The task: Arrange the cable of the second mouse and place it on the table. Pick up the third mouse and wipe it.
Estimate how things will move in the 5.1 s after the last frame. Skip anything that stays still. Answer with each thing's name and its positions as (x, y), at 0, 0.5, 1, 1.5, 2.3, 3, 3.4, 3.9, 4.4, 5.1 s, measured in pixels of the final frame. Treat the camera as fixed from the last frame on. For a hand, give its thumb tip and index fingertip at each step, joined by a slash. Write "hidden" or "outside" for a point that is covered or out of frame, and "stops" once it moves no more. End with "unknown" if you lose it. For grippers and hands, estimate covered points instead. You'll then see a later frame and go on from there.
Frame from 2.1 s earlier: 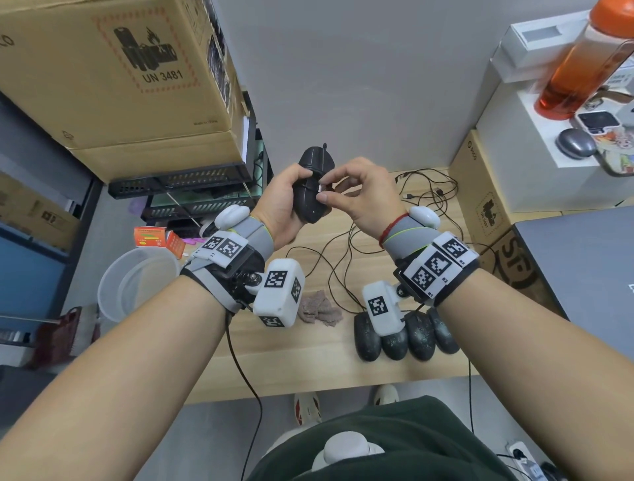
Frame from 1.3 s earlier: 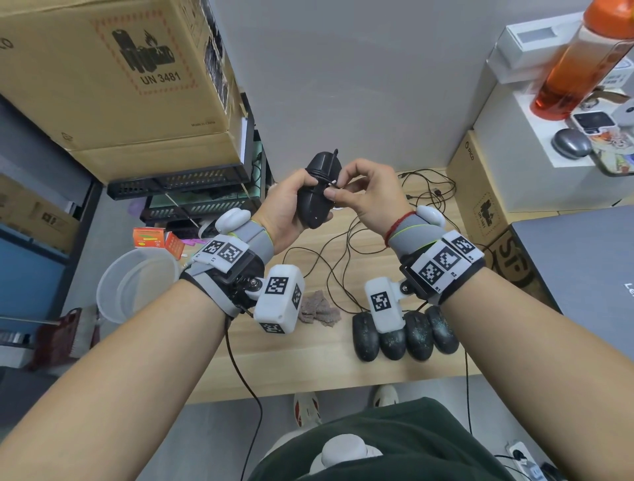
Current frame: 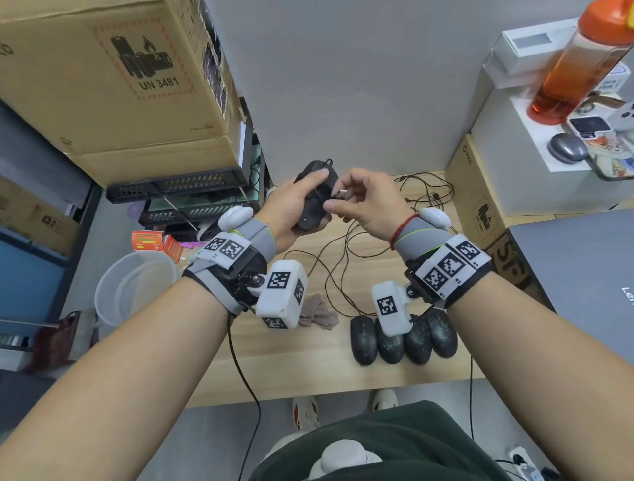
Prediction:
black wired mouse: (314, 195) (326, 217) (347, 215) (348, 224) (315, 218) (304, 225) stops
small pinkish-gray cloth: (318, 312) (318, 312) (318, 312) (318, 312) (318, 312) (318, 312) (318, 312) (318, 312) (322, 304) (313, 233)
left hand: (326, 168)/(327, 183) (343, 191)/(346, 204) (341, 197)/(353, 206) (353, 213)/(351, 212) (287, 235)/(283, 233) (285, 239)/(274, 240) (285, 241)/(275, 242) (301, 271)/(286, 274) (317, 291)/(314, 296) (284, 232)/(295, 220)
right hand: (323, 206)/(336, 197) (333, 187)/(343, 185) (354, 185)/(355, 200) (350, 229)/(354, 205) (315, 215)/(319, 212) (311, 224)/(312, 222) (310, 220)/(317, 218) (308, 248)/(311, 246) (318, 277)/(320, 279) (310, 235)/(318, 227)

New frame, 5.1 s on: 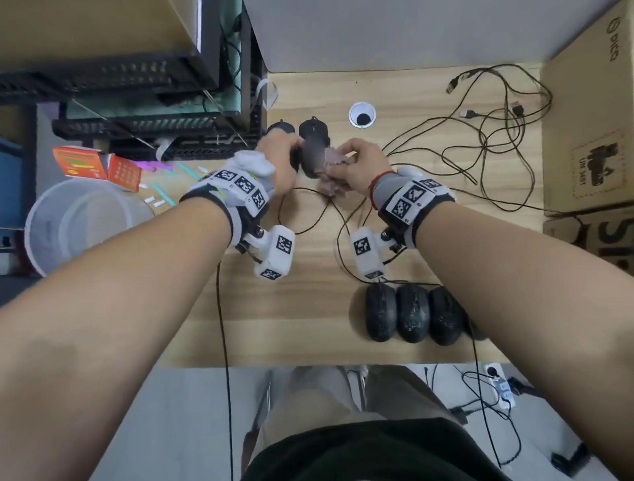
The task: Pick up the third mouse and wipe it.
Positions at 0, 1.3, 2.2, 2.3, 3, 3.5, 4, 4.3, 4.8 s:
black wired mouse: (380, 311) (380, 311) (380, 311) (380, 311) (380, 308) (370, 294) (356, 225) (332, 229) (324, 220)
small pinkish-gray cloth: (327, 167) (321, 171) (350, 164) (365, 168) (413, 259) (415, 270) (379, 189) (353, 167) (333, 167)
left hand: (284, 165)/(301, 145) (295, 149)/(317, 130) (296, 156)/(314, 138) (308, 172)/(320, 158) (392, 332)/(361, 299) (383, 324)/(353, 298) (377, 273)/(338, 221) (292, 139)/(374, 194) (290, 149)/(350, 179)
right hand: (323, 173)/(335, 162) (311, 155)/(333, 158) (341, 158)/(357, 152) (355, 158)/(372, 156) (412, 265)/(426, 257) (417, 277)/(433, 269) (394, 200)/(382, 183) (358, 191)/(358, 176) (322, 207)/(337, 199)

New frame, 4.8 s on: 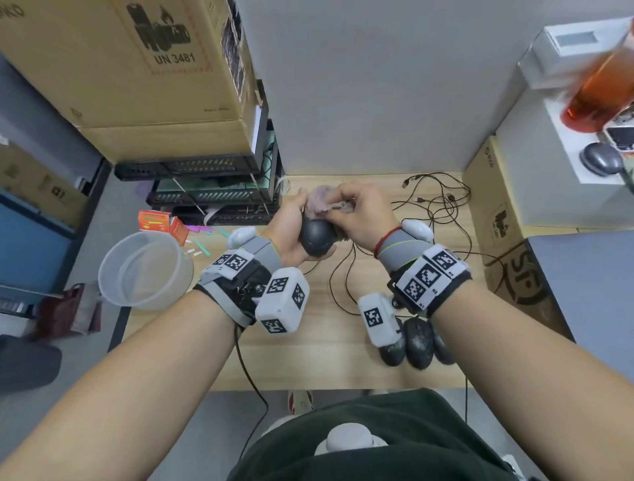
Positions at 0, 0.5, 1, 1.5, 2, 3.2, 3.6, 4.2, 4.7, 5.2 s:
black wired mouse: (317, 231) (307, 209) (306, 210) (310, 218) (304, 209) (322, 216) (324, 218) (308, 206) (318, 219) (324, 224)
small pinkish-gray cloth: (322, 201) (308, 231) (314, 230) (329, 204) (319, 207) (319, 181) (317, 197) (339, 199) (332, 203) (346, 188)
left hand: (300, 189)/(332, 207) (296, 197)/(309, 192) (297, 195)/(311, 192) (303, 190)/(319, 196) (299, 186)/(312, 181) (303, 172)/(341, 188) (314, 187)/(333, 181) (308, 174)/(306, 172) (323, 179)/(325, 172) (348, 234)/(338, 183)
right hand: (315, 214)/(323, 206) (319, 246)/(306, 239) (325, 242)/(311, 229) (322, 207)/(325, 196) (323, 224)/(317, 211) (321, 183)/(316, 173) (323, 192)/(306, 182) (333, 195)/(328, 184) (326, 218)/(349, 213) (330, 204)/(342, 194)

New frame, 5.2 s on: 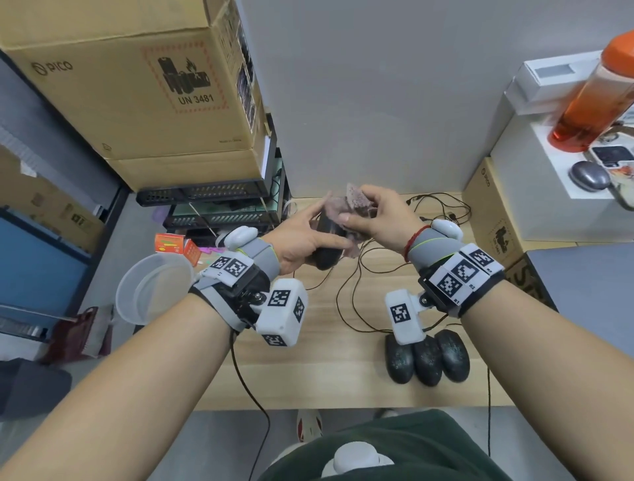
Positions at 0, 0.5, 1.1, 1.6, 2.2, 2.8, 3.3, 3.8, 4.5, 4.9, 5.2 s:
black wired mouse: (329, 241) (325, 251) (324, 241) (336, 231) (334, 216) (331, 227) (326, 212) (334, 215) (324, 206) (326, 204) (330, 224)
small pinkish-gray cloth: (349, 207) (333, 223) (332, 210) (349, 190) (358, 201) (349, 196) (352, 207) (365, 197) (363, 195) (362, 194) (356, 199)
left hand: (351, 249)/(342, 203) (351, 259)/(348, 231) (353, 245)/(344, 220) (360, 243)/(355, 209) (352, 221)/(345, 184) (338, 215)/(343, 205) (331, 204)/(337, 202) (331, 203)/(342, 206) (323, 189)/(338, 194) (321, 188)/(340, 192) (330, 168)/(365, 199)
right hand: (334, 222)/(345, 213) (337, 232)/(341, 226) (338, 218)/(345, 214) (343, 202)/(360, 199) (351, 206)/(367, 204) (344, 206)/(348, 194) (337, 218)/(342, 210) (352, 194)/(360, 191) (343, 199)/(352, 194) (343, 195)/(354, 190) (336, 201)/(345, 191)

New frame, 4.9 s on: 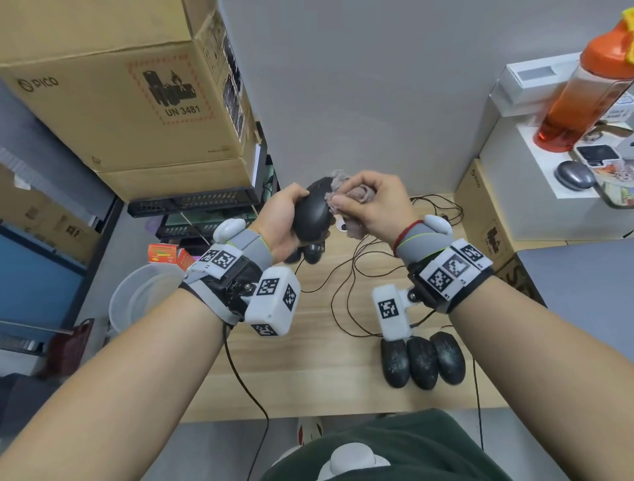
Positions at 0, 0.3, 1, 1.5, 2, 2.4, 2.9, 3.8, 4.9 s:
black wired mouse: (314, 211) (317, 231) (307, 206) (314, 217) (312, 218) (312, 218) (319, 216) (310, 216) (306, 225)
small pinkish-gray cloth: (349, 200) (342, 205) (334, 242) (345, 210) (332, 204) (330, 206) (361, 192) (340, 207) (390, 226)
left hand: (308, 196)/(328, 199) (315, 175)/(351, 205) (296, 161)/(319, 192) (307, 181)/(336, 204) (300, 181)/(339, 202) (304, 180)/(341, 208) (308, 178)/(334, 201) (302, 182)/(327, 198) (323, 187)/(323, 207)
right hand: (329, 202)/(340, 197) (322, 208)/(331, 198) (313, 245)/(323, 238) (324, 223)/(336, 197) (313, 217)/(324, 199) (314, 218)/(325, 203) (351, 181)/(366, 179) (322, 208)/(325, 197) (380, 232)/(379, 217)

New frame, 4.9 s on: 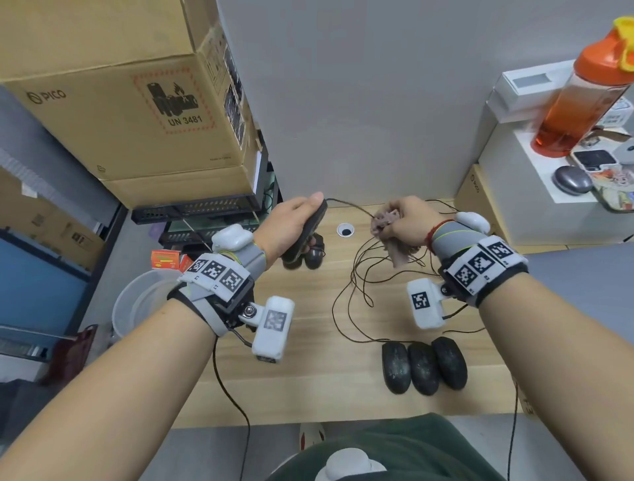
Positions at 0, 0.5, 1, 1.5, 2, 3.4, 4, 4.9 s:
black wired mouse: (305, 231) (302, 258) (304, 259) (294, 250) (258, 227) (307, 246) (263, 223) (307, 247)
small pinkish-gray cloth: (388, 231) (368, 208) (347, 212) (370, 221) (435, 235) (352, 221) (426, 241) (341, 221)
left hand: (321, 194)/(321, 213) (319, 206)/(319, 228) (332, 208)/(329, 230) (318, 199)/(314, 223) (269, 179)/(272, 198) (329, 188)/(331, 219) (253, 167)/(268, 189) (325, 194)/(318, 220)
right hand: (378, 238)/(377, 222) (359, 211)/(365, 177) (336, 228)/(330, 207) (365, 221)/(371, 224) (432, 235)/(434, 237) (341, 219)/(344, 216) (421, 239)/(426, 242) (330, 224)/(341, 225)

